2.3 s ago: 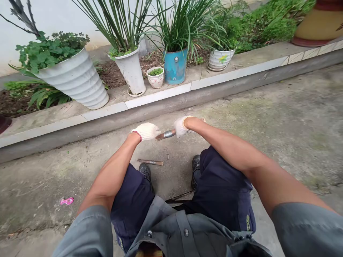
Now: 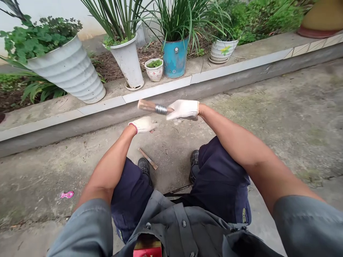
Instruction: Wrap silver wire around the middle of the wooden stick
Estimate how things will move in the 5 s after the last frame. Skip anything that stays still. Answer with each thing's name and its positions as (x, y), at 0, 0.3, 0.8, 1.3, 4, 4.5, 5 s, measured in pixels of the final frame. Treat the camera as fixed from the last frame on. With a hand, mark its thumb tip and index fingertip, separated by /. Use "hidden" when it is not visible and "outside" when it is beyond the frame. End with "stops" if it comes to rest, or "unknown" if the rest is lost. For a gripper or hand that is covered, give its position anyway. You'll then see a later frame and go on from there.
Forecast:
wooden stick with silver wire coil: (165, 110) (170, 136) (162, 113) (174, 133) (168, 118) (164, 115) (160, 111)
left hand: (160, 126)/(154, 131) (160, 125)/(153, 131) (164, 131)/(157, 137) (162, 128)/(156, 134) unknown
right hand: (167, 122)/(171, 120) (179, 143)/(179, 138) (167, 121)/(170, 119) (178, 137)/(178, 134) (168, 115)/(175, 119) unknown

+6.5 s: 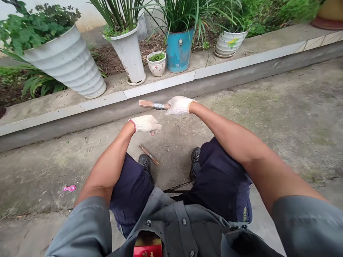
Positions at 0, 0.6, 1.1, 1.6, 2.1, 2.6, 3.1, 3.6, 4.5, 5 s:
wooden stick with silver wire coil: (163, 106) (171, 119) (166, 129) (168, 116) (166, 107) (174, 127) (167, 122) (169, 108) (166, 105) (170, 131)
right hand: (168, 115)/(174, 112) (177, 124)/(177, 121) (173, 138)/(175, 133) (176, 121)/(176, 117) (169, 116)/(173, 113) (181, 134)/(183, 129) (173, 129)/(178, 125) (173, 122)/(176, 118) (170, 115)/(173, 112) (179, 139)/(181, 135)

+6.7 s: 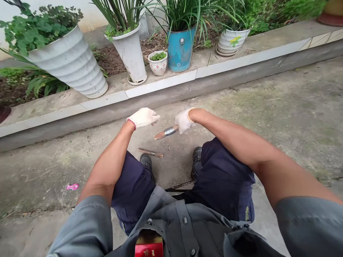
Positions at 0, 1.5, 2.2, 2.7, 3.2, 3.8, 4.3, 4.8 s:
wooden stick with silver wire coil: (174, 129) (173, 128) (172, 128) (170, 123) (168, 105) (174, 118) (170, 129) (166, 102)
right hand: (182, 135)/(183, 131) (179, 136)/(182, 131) (180, 136)/(183, 131) (175, 133)/(179, 129) (169, 115)/(174, 112) (179, 126)/(183, 122) (175, 137)/(178, 133) (166, 112)/(171, 110)

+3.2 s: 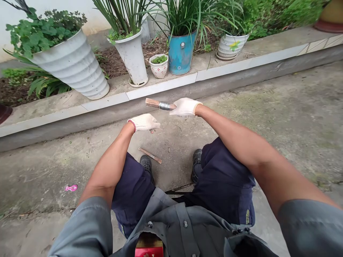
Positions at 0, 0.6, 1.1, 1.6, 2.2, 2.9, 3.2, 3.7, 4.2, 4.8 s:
wooden stick with silver wire coil: (169, 107) (174, 120) (170, 130) (167, 104) (169, 108) (170, 112) (165, 114) (168, 111) (171, 126) (166, 126)
left hand: (160, 126)/(155, 132) (160, 123)/(154, 129) (156, 120)/(150, 126) (157, 124)/(153, 130) (158, 127)/(154, 132) (158, 126)/(153, 132) (153, 126)/(150, 128) (159, 127)/(154, 132) (156, 125)/(151, 130) (153, 124)/(149, 128)
right hand: (170, 117)/(175, 114) (180, 128)/(183, 123) (176, 139)/(179, 135) (167, 114)/(172, 112) (171, 116)/(176, 113) (173, 119)/(178, 116) (168, 125)/(172, 123) (171, 119)/(177, 116) (175, 135)/(181, 130) (170, 136)/(174, 132)

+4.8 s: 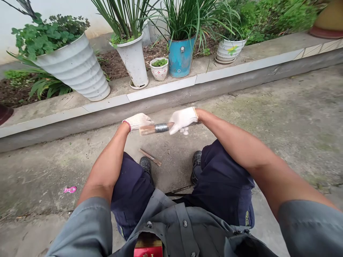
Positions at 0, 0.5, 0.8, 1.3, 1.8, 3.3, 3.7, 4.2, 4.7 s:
wooden stick with silver wire coil: (166, 127) (167, 108) (167, 129) (165, 110) (171, 136) (169, 134) (171, 112) (171, 133) (163, 114)
left hand: (153, 125)/(149, 129) (156, 125)/(153, 130) (154, 123)/(150, 128) (161, 125)/(158, 130) (161, 128)/(156, 132) (158, 124)/(153, 128) (164, 130)/(158, 136) (159, 125)/(155, 130) (157, 127)/(155, 128)
right hand: (170, 137)/(174, 133) (167, 116)/(173, 115) (172, 138)/(176, 134) (167, 117)/(172, 116) (176, 141)/(179, 137) (176, 143)/(177, 138) (176, 119)/(178, 115) (176, 137)/(179, 133) (166, 124)/(170, 121)

